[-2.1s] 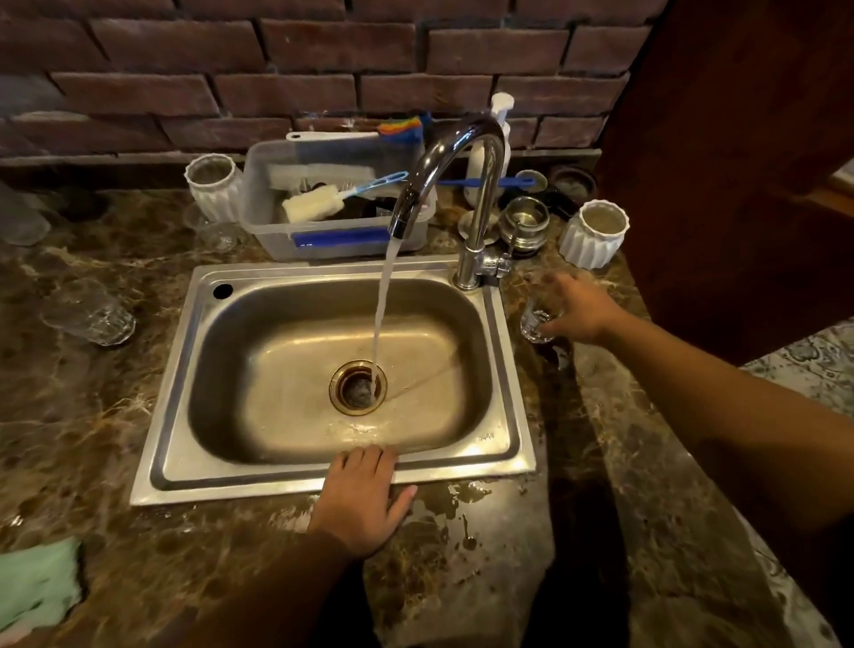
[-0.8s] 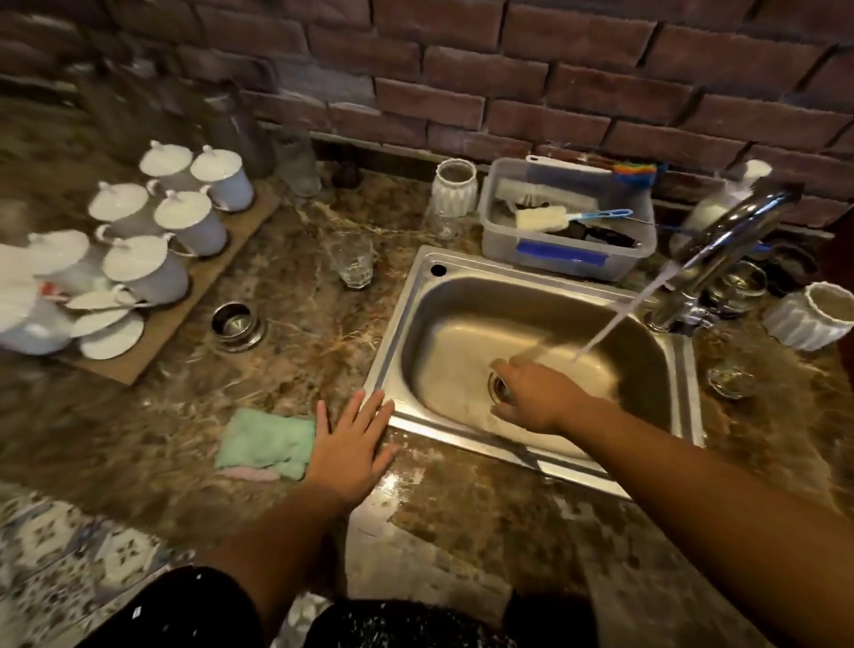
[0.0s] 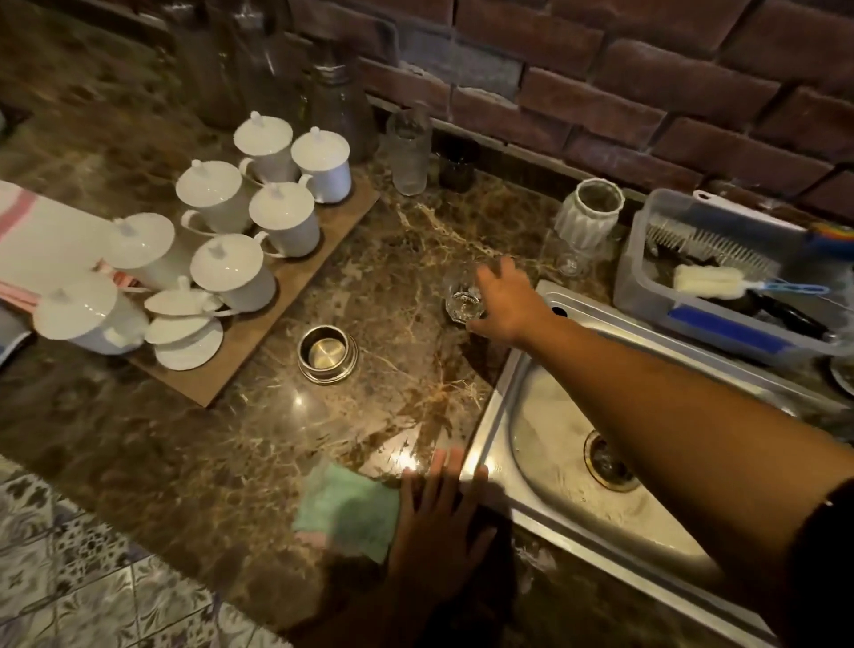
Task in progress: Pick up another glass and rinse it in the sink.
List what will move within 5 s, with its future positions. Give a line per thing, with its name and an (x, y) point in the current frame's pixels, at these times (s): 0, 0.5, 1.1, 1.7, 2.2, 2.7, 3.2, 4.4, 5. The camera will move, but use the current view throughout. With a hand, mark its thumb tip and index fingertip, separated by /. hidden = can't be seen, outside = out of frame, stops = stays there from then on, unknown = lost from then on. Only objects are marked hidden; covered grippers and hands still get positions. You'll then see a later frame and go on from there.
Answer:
small clear drinking glass: (464, 295) (467, 303) (602, 428) (804, 503) (796, 478) (783, 469) (786, 466) (802, 463) (792, 455)
left hand: (488, 536)/(473, 470) (493, 533)/(477, 469) (499, 522)/(487, 467) outside/(836, 484) outside/(836, 460) (853, 512)/(823, 439) (791, 435)/(791, 460) (805, 431)/(802, 436) (804, 429)/(787, 436)
right hand: (465, 326)/(477, 269) (460, 323)/(464, 262) (600, 471)/(598, 391) (838, 575)/(848, 452) outside (831, 488)/(826, 454) (820, 502)/outside (817, 491)/(790, 470) (815, 471)/(788, 464)

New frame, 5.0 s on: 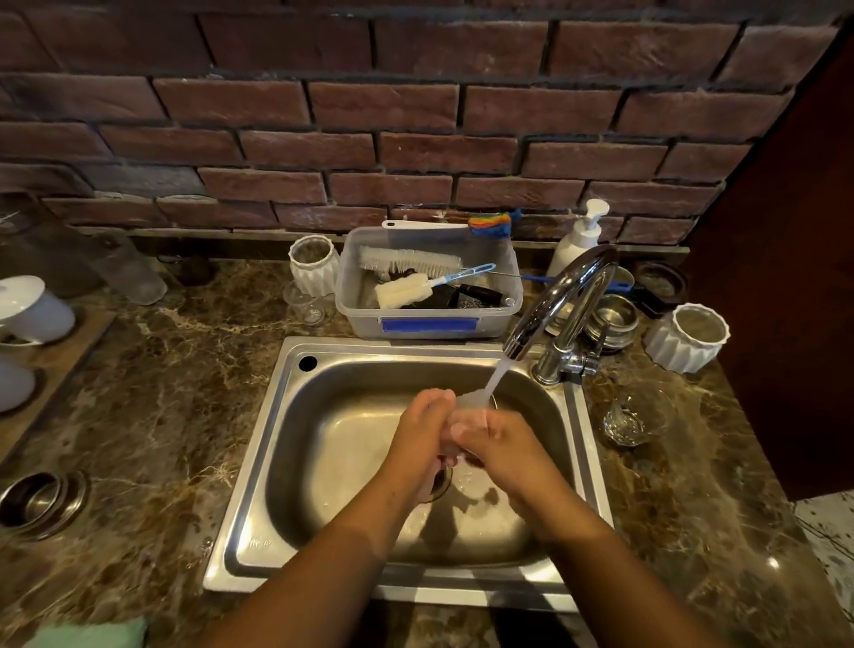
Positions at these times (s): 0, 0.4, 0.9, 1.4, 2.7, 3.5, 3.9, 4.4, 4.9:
small clear drinking glass: (470, 414) (469, 409) (464, 412) (463, 414) (477, 417) (465, 414) (456, 426) (477, 416) (479, 417)
left hand: (452, 392)/(461, 399) (445, 387)/(458, 394) (451, 394)/(469, 410) (458, 399)/(471, 416) (452, 396)/(471, 410) (450, 397)/(467, 408) (451, 402)/(469, 421) (460, 399)/(475, 414) (454, 391)/(471, 403)
right hand: (454, 425)/(436, 428) (452, 414)/(439, 433) (438, 444)/(431, 446) (445, 451)/(437, 448) (454, 421)/(440, 431) (433, 435)/(431, 432) (437, 456)/(424, 445) (447, 434)/(440, 446) (460, 418)/(444, 437)

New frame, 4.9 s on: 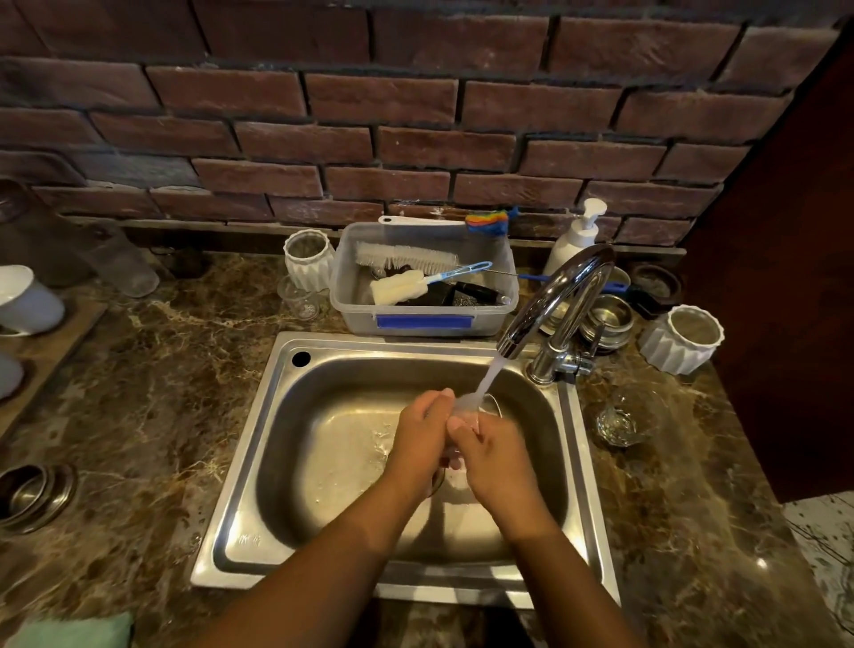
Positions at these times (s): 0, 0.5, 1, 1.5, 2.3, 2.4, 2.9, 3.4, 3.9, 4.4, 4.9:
small clear drinking glass: (472, 415) (471, 411) (474, 403) (472, 407) (463, 403) (468, 395) (456, 408) (468, 407) (479, 418) (464, 396) (457, 392)
left hand: (448, 389)/(465, 401) (440, 391)/(463, 399) (451, 382)/(468, 385) (453, 382)/(472, 395) (461, 374)/(472, 405) (455, 365)/(472, 388) (473, 374)/(485, 403) (460, 369)/(505, 402) (456, 381)/(496, 411) (438, 367)/(490, 394) (438, 358)/(483, 378)
right hand: (453, 416)/(436, 435) (447, 403)/(435, 418) (462, 390)/(444, 411) (460, 378)/(447, 411) (443, 428)/(433, 430) (444, 414)/(435, 419) (441, 418)/(438, 437) (483, 341)/(478, 367) (474, 358)/(473, 378) (474, 350)/(469, 371) (458, 353)/(457, 350)

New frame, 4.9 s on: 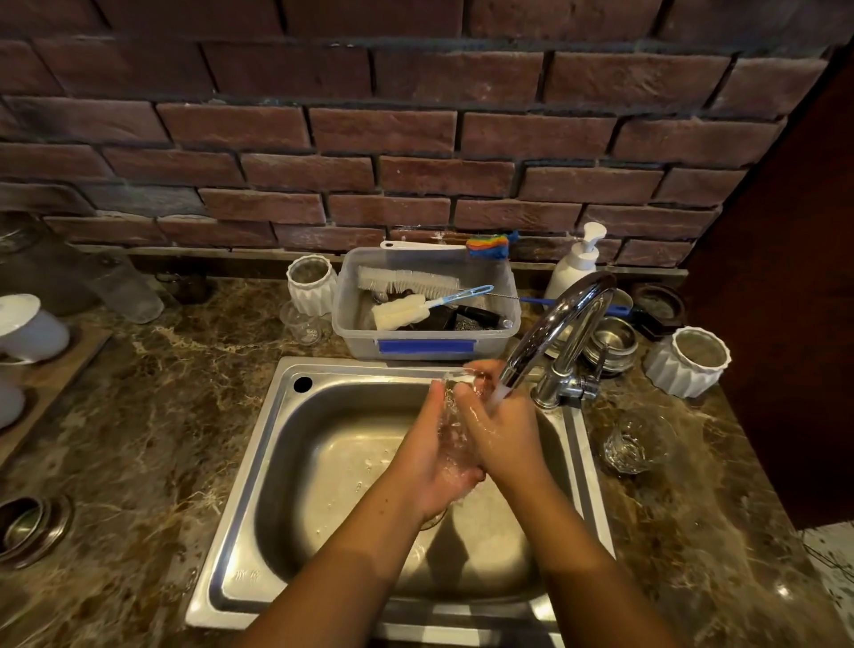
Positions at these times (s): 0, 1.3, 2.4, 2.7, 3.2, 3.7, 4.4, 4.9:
small clear drinking glass: (459, 421) (471, 441) (490, 423) (481, 432) (483, 433) (486, 433) (474, 455) (446, 507)
left hand: (439, 385)/(486, 405) (445, 397)/(479, 413) (463, 402)/(437, 387) (462, 402)/(439, 389) (462, 406)/(439, 389) (458, 407)/(434, 391) (460, 418)/(455, 402) (430, 427)/(443, 412)
right hand: (460, 381)/(458, 378) (492, 391)/(475, 398) (464, 459)/(492, 392) (457, 469)/(482, 397) (460, 471)/(482, 401) (462, 472)/(482, 406) (453, 489)/(465, 420) (443, 491)/(442, 456)

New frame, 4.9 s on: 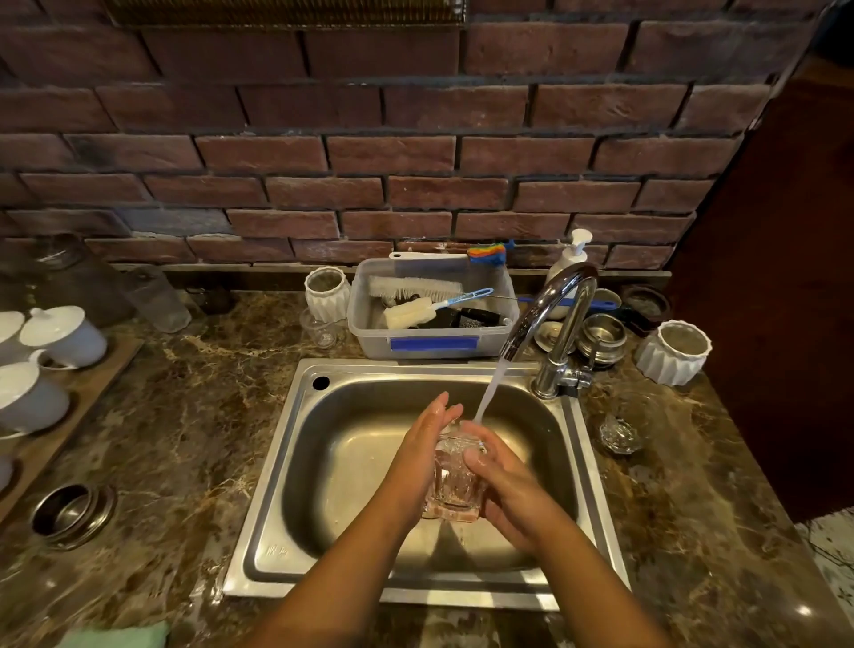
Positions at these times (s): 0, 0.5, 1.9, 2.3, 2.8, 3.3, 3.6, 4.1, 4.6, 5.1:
small clear drinking glass: (458, 472) (454, 490) (491, 488) (542, 496) (581, 507) (658, 497) (650, 483) (638, 483) (647, 488) (656, 492)
left hand: (442, 402)/(452, 393) (436, 424)/(463, 450) (512, 557)/(496, 493) (579, 576)/(556, 503) (593, 564)/(579, 496) outside/(495, 581) outside/(493, 584) outside/(495, 583) outside/(460, 590) outside
right hand: (456, 454)/(453, 430) (457, 459)/(431, 479) (491, 508)/(501, 480) (568, 547)/(570, 443) (625, 566)/(586, 487) (683, 549)/(652, 472) (675, 532)/(649, 461) (661, 528)/(637, 453) (595, 547)/(588, 477) (409, 646)/(397, 566)

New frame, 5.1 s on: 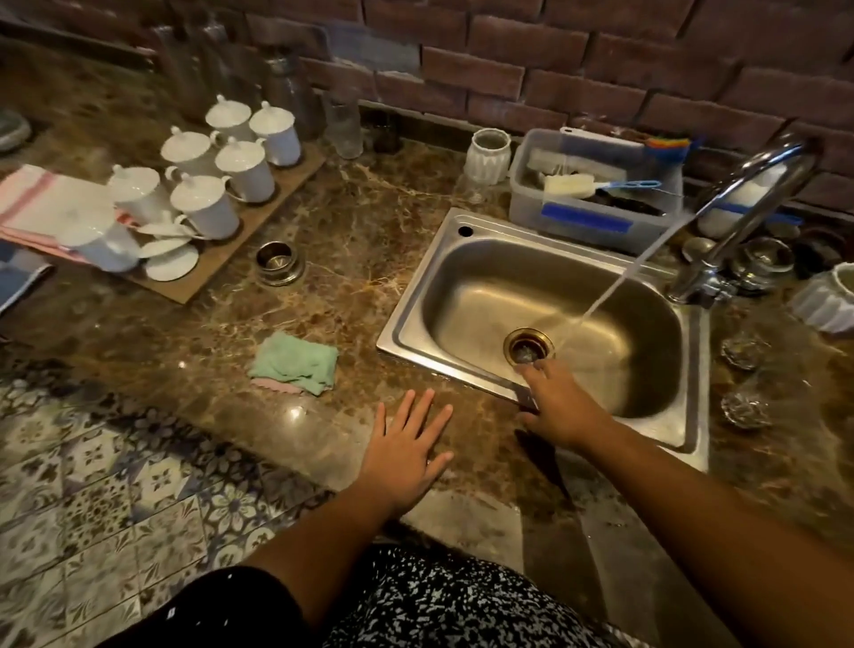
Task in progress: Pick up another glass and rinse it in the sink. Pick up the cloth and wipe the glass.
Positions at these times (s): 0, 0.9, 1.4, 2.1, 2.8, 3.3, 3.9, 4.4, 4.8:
green cleaning cloth: (294, 363) (294, 363) (294, 363) (294, 363) (294, 363) (294, 363) (301, 366) (296, 374) (353, 339)
left hand: (450, 448)/(449, 404) (579, 425)/(564, 371) (589, 422)/(553, 401) (583, 425)/(541, 410) (590, 424)/(548, 404) (442, 390)/(447, 385) (286, 351)/(288, 331) (294, 359)/(294, 342) (339, 316)/(328, 312)
right hand: (516, 416)/(517, 367) (630, 395)/(647, 358) (689, 292)/(725, 282) (723, 275)/(756, 269) (690, 287)/(725, 286) (459, 369)/(461, 371) (306, 359)/(324, 340) (309, 367)/(322, 357) (372, 339)/(380, 332)

